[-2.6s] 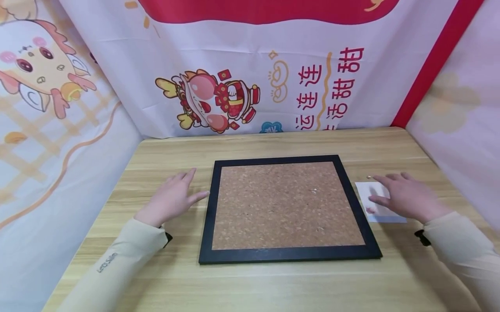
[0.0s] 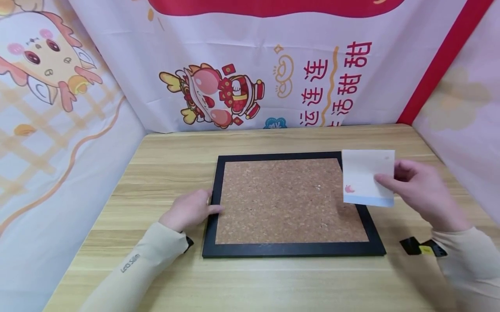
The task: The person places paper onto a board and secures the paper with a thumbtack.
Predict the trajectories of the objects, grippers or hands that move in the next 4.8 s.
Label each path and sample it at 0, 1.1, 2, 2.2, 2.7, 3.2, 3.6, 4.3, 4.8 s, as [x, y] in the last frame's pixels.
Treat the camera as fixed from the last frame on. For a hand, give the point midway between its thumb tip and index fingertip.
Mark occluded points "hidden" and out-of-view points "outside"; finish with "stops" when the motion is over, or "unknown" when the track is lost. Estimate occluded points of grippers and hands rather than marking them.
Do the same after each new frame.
white note paper with blue border: [368, 178] [292, 197] [282, 209] [282, 211] [281, 214] stops
left hand: [218, 201] [277, 198] [272, 208] [270, 211] [260, 217] [265, 211] stops
right hand: [372, 174] [295, 191] [292, 186] [289, 189] [286, 190] [285, 194] [284, 196] [299, 176] [358, 153]

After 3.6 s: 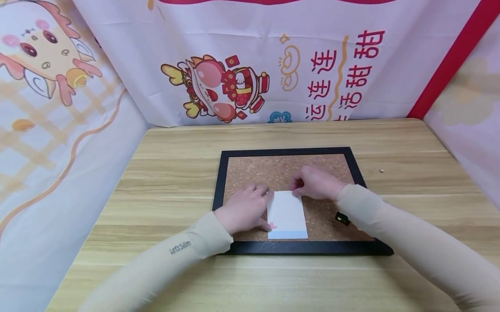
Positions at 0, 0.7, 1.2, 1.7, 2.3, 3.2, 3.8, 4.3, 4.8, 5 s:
small metal thumbtack: [382, 171] [382, 171] [382, 171] [382, 171] [383, 172] [376, 163] [340, 182] [311, 199] [298, 206] [295, 207]
right hand: [289, 193] [304, 174] [366, 150] [388, 166] [378, 173] [373, 165] [335, 183] [304, 200] [291, 207] [290, 208]

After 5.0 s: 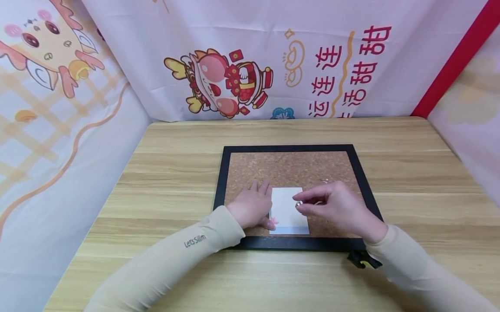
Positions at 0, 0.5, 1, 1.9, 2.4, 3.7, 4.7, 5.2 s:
small metal thumbtack: [298, 204] [292, 199] [291, 187] [291, 182] [289, 183] [281, 195] stops
right hand: [292, 205] [287, 201] [289, 190] [289, 182] [287, 184] [278, 192] stops

